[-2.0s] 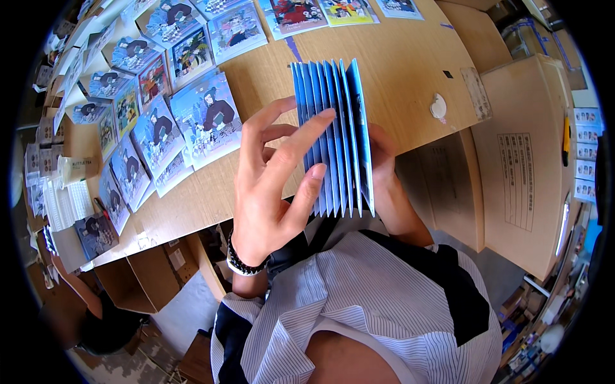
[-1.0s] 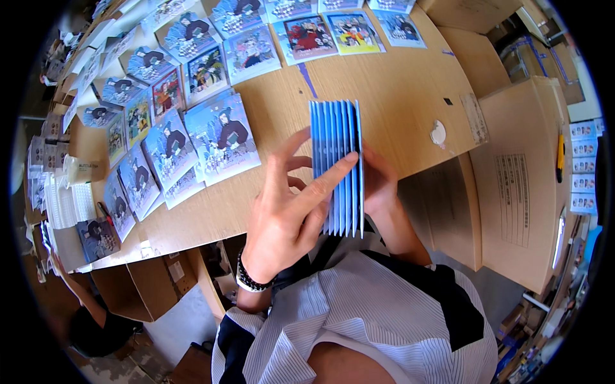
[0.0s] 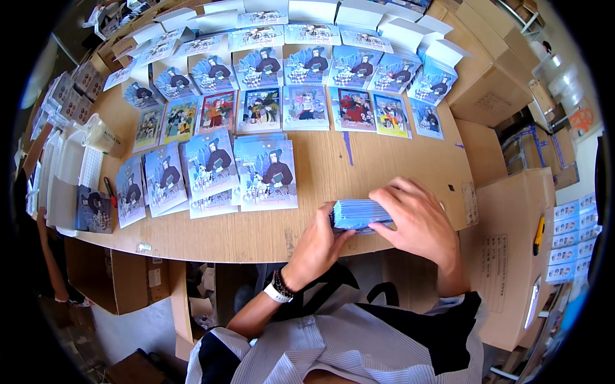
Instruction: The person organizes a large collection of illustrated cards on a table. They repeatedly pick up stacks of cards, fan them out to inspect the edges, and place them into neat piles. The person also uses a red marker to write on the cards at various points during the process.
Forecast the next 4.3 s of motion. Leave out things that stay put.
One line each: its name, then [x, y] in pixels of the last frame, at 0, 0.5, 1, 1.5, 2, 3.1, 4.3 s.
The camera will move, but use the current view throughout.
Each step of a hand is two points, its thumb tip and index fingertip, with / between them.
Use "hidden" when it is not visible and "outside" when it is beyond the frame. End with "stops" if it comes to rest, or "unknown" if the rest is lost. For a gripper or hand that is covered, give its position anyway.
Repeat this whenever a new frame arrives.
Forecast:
stack of blue illustrated card packs: [363, 214] [360, 212] [350, 46] [326, 20] [305, 36] [311, 42] [311, 42]
black and red marker: [110, 189] [110, 189] [110, 189] [110, 189] [110, 189] hidden [310, 146]
red marker cap: [114, 201] [114, 201] [114, 201] [114, 201] [114, 201] hidden [276, 161]
left hand: [351, 235]/[336, 206] [299, 54]/[304, 28] [301, 22]/[303, 19] [299, 11]/[294, 13] [300, 9]/[291, 13] [116, 163]/[115, 169] [292, 174]/[266, 131]
right hand: [378, 224]/[375, 199] [379, 211]/[367, 195] [377, 54]/[373, 22] [350, 28]/[349, 3] [323, 38]/[309, 22] [303, 177]/[305, 172] [311, 144]/[302, 140]

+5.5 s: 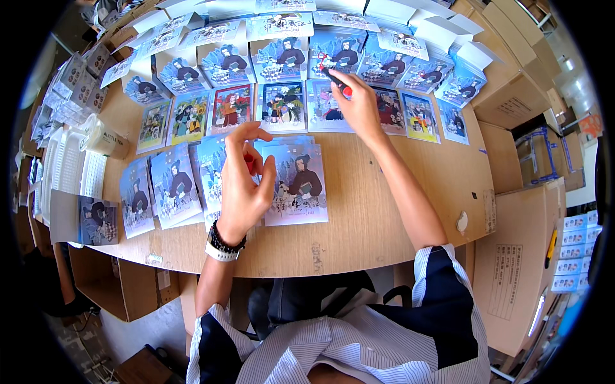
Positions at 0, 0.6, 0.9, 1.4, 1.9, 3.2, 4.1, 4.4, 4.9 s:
stack of blue illustrated card packs: [294, 181] [294, 181] [294, 181] [294, 181] [294, 181] [295, 173] [346, 205] [358, 228] [365, 249]
black and red marker: [336, 82] [308, 152] [304, 159] [298, 165] [197, 178] [120, 214] stops
red marker cap: [252, 166] [259, 167] [263, 172] hidden hidden [122, 229] stops
left hand: [265, 163]/[257, 125] [264, 189]/[247, 119] [271, 190]/[260, 126] [280, 191]/[272, 133] [204, 200]/[189, 170] [237, 194]/[236, 176] [334, 237]/[307, 183] [342, 253]/[340, 206] [340, 270]/[362, 246]
right hand: [333, 84]/[333, 69] [309, 150]/[296, 149] [299, 164]/[291, 157] [291, 170]/[281, 168] [235, 212]/[215, 172] [301, 168]/[299, 163] [342, 228]/[362, 187] [378, 227]/[357, 204] [395, 238]/[362, 223]

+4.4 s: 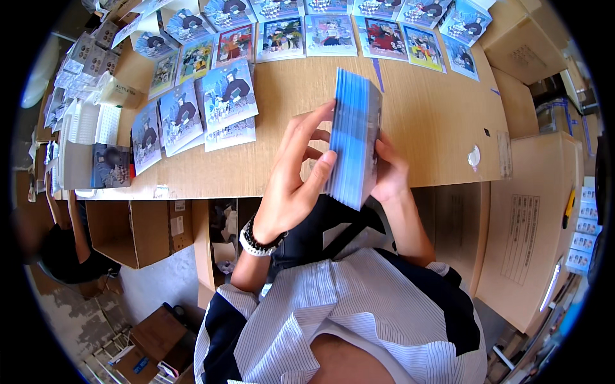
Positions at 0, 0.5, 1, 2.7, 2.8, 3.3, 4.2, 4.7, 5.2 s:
stack of blue illustrated card packs: [354, 137] [359, 153] [356, 157] [336, 136] [338, 138] [323, 78] outside outside hidden
left hand: [333, 157]/[327, 103] [327, 170]/[348, 138] [330, 174]/[342, 148] [321, 142]/[304, 94] [309, 119]/[297, 75] outside outside outside [221, 113]/[220, 102]
right hand: [377, 141]/[356, 120] [395, 152]/[358, 131] [393, 154]/[358, 134] [358, 143]/[347, 112] [358, 142]/[347, 112] [348, 93]/[340, 55] outside [273, 8]/outside [246, 93]/[262, 88]

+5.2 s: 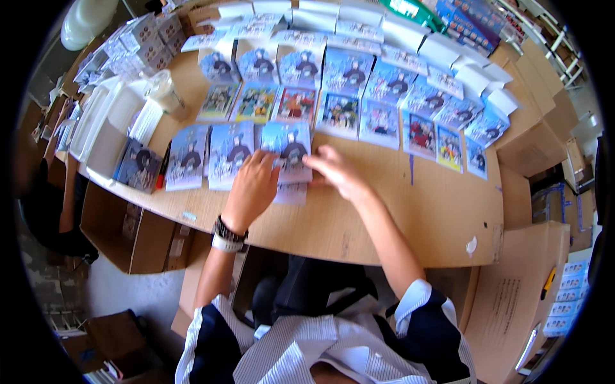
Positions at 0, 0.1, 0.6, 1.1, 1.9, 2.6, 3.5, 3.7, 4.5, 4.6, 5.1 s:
stack of blue illustrated card packs: [286, 156] [286, 158] [285, 154] [356, 195] [377, 220] [394, 234] [391, 237] [391, 238] [377, 217] [371, 221] [363, 223]
left hand: [275, 167]/[276, 156] [272, 166]/[275, 157] [264, 165]/[271, 152] [344, 211]/[326, 172] [358, 221]/[359, 179] [359, 235]/[363, 190] [350, 242]/[391, 233] [348, 245]/[391, 236] [356, 241]/[344, 198] [350, 237]/[340, 204] [330, 238]/[350, 203]
right hand: [301, 156]/[309, 153] [299, 154]/[305, 156] [287, 155]/[285, 155] [358, 212]/[374, 169] [385, 219]/[367, 197] [402, 231]/[380, 217] [402, 235]/[376, 214] [402, 235]/[376, 217] [366, 233]/[379, 205] [364, 238]/[378, 208] [377, 231]/[369, 210]

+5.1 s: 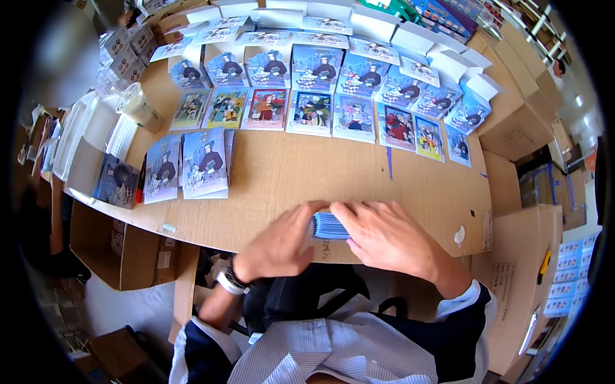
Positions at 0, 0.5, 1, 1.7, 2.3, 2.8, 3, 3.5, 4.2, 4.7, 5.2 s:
stack of blue illustrated card packs: [336, 225] [303, 135] [256, 18] [255, 43] [265, 41] [264, 41] [264, 43] hidden hidden hidden hidden
stack of blue illustrated card packs: [206, 163] [206, 163] [206, 163] [206, 163] [206, 163] [206, 163] [206, 163] [205, 165] [244, 174] [329, 210] [361, 240]
left hand: [307, 241]/[324, 204] [241, 46]/[250, 28] [246, 12]/[245, 13] [260, 11]/[250, 13] [258, 15]/[250, 17] [252, 20]/[252, 17] [240, 39]/[248, 21] [198, 180]/[196, 170] [226, 190]/[207, 162] [316, 230]/[295, 182] [344, 260]/[347, 217]
right hand: [355, 231]/[343, 210] [326, 149]/[316, 114] [276, 27]/[275, 2] [273, 38]/[266, 28] [262, 65]/[259, 62] [254, 66]/[250, 59] [245, 104]/[247, 97] [224, 160]/[222, 164] [259, 188]/[266, 171] [331, 234]/[351, 192] [376, 240]/[350, 214]

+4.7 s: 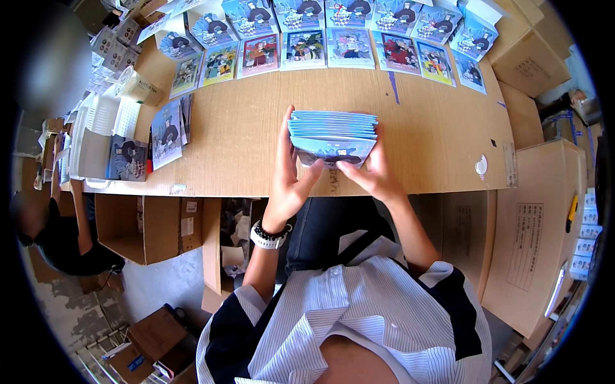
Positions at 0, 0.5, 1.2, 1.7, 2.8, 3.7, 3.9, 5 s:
stack of blue illustrated card packs: [332, 137] [366, 164] [374, 178] [371, 178] [366, 182] [365, 160] [359, 158] outside
left hand: [321, 161]/[292, 112] [349, 186]/[345, 136] [330, 197]/[371, 171] [351, 203]/[367, 193] [359, 212]/[384, 199] [358, 177]/[346, 146] [355, 176]/[345, 145] outside
right hand: [337, 164]/[355, 117] [386, 166]/[356, 140] [407, 174]/[377, 156] [407, 180]/[377, 161] [397, 182]/[364, 157] [373, 179]/[368, 132] [369, 175]/[358, 142] outside

